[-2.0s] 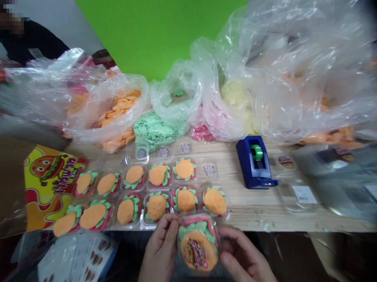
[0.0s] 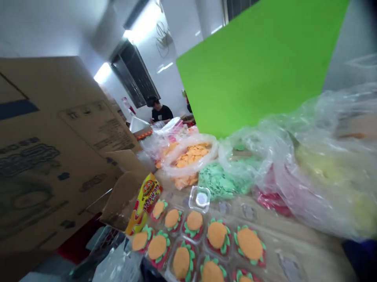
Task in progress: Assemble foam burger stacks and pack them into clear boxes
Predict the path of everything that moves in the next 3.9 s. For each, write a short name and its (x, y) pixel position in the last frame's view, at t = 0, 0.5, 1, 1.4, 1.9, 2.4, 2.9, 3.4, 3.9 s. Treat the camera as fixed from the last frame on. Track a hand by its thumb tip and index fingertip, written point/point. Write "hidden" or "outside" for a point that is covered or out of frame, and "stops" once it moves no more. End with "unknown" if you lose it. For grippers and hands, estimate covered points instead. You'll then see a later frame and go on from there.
foam burger in clear clamshell box: hidden hidden hidden (333, 231) outside outside outside outside outside

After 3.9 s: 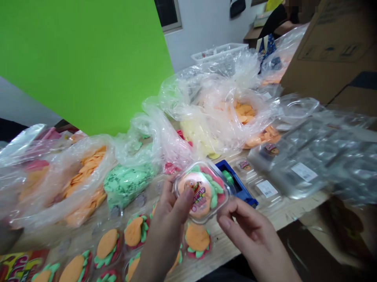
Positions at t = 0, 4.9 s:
left hand: (193, 185)/(188, 175) (91, 166)/(147, 145)
right hand: (219, 217)/(222, 229) (116, 219)/(120, 162)

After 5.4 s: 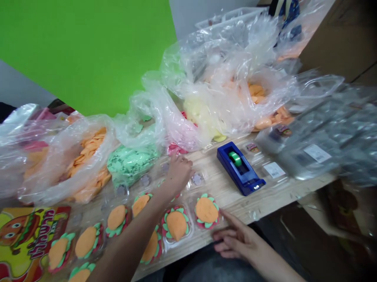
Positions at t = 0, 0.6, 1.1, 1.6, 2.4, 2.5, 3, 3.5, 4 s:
foam burger in clear clamshell box: (207, 211) (215, 197) (209, 193) (207, 199) (193, 208) (195, 212) (201, 225) (197, 214) (208, 223)
left hand: (195, 172)/(192, 173) (204, 184)/(206, 171) (210, 211)/(208, 188) (200, 222)/(213, 194) (159, 213)/(169, 184) (161, 217)/(170, 184) (162, 232)/(177, 205) (159, 201)/(185, 186) (168, 203)/(195, 186)
right hand: (224, 232)/(221, 209) (218, 211)/(215, 202) (221, 198)/(210, 200) (227, 201)/(209, 194) (222, 210)/(208, 181) (220, 214)/(210, 186) (227, 213)/(212, 197) (220, 211)/(212, 185) (220, 218)/(208, 196)

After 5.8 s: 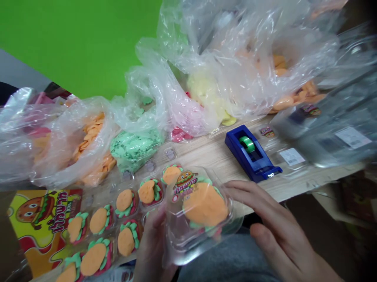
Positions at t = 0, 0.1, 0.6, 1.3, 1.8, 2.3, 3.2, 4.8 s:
foam burger in clear clamshell box: (204, 208) (205, 208) (206, 204) (197, 196) (195, 196) (203, 203) (199, 197) (190, 205)
left hand: (170, 196)/(187, 182) (173, 199)/(188, 184) (184, 205)/(185, 174) (187, 202)/(175, 176) (182, 206)/(171, 182) (185, 212)/(179, 187) (186, 208)/(173, 185) (157, 200)/(167, 190)
right hand: (251, 236)/(228, 195) (244, 242)/(224, 197) (225, 217)/(224, 192) (221, 211)/(221, 202) (236, 204)/(237, 196) (236, 197)/(229, 183) (213, 209)/(219, 179) (212, 214)/(210, 179)

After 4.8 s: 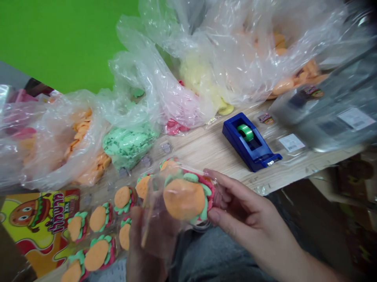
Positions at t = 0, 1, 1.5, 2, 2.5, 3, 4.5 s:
foam burger in clear clamshell box: (186, 200) (184, 198) (193, 200) (209, 198) (208, 204) (218, 219) (229, 261)
left hand: (150, 197)/(161, 186) (173, 204)/(166, 183) (182, 203)/(176, 186) (196, 198)/(192, 178) (202, 218)/(189, 186) (223, 234)/(209, 198) (226, 250)/(227, 251)
right hand: (209, 208)/(205, 172) (211, 209)/(198, 170) (220, 210)/(209, 174) (234, 221)/(226, 176) (225, 217)/(220, 181) (245, 215)/(238, 207) (244, 263)/(243, 261)

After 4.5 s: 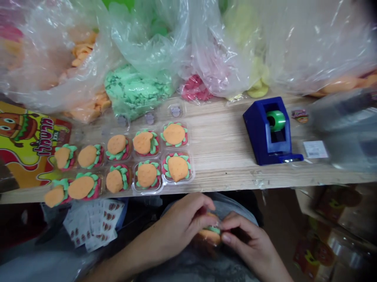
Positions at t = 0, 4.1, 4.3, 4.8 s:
foam burger in clear clamshell box: (209, 230) (219, 216) (227, 213) (253, 182)
left hand: (211, 221)/(210, 222) (215, 211)/(213, 215) (215, 193)/(218, 189) (243, 196)/(235, 152)
right hand: (222, 235)/(222, 234) (224, 213)/(225, 220) (238, 196)/(234, 201) (311, 153)/(300, 143)

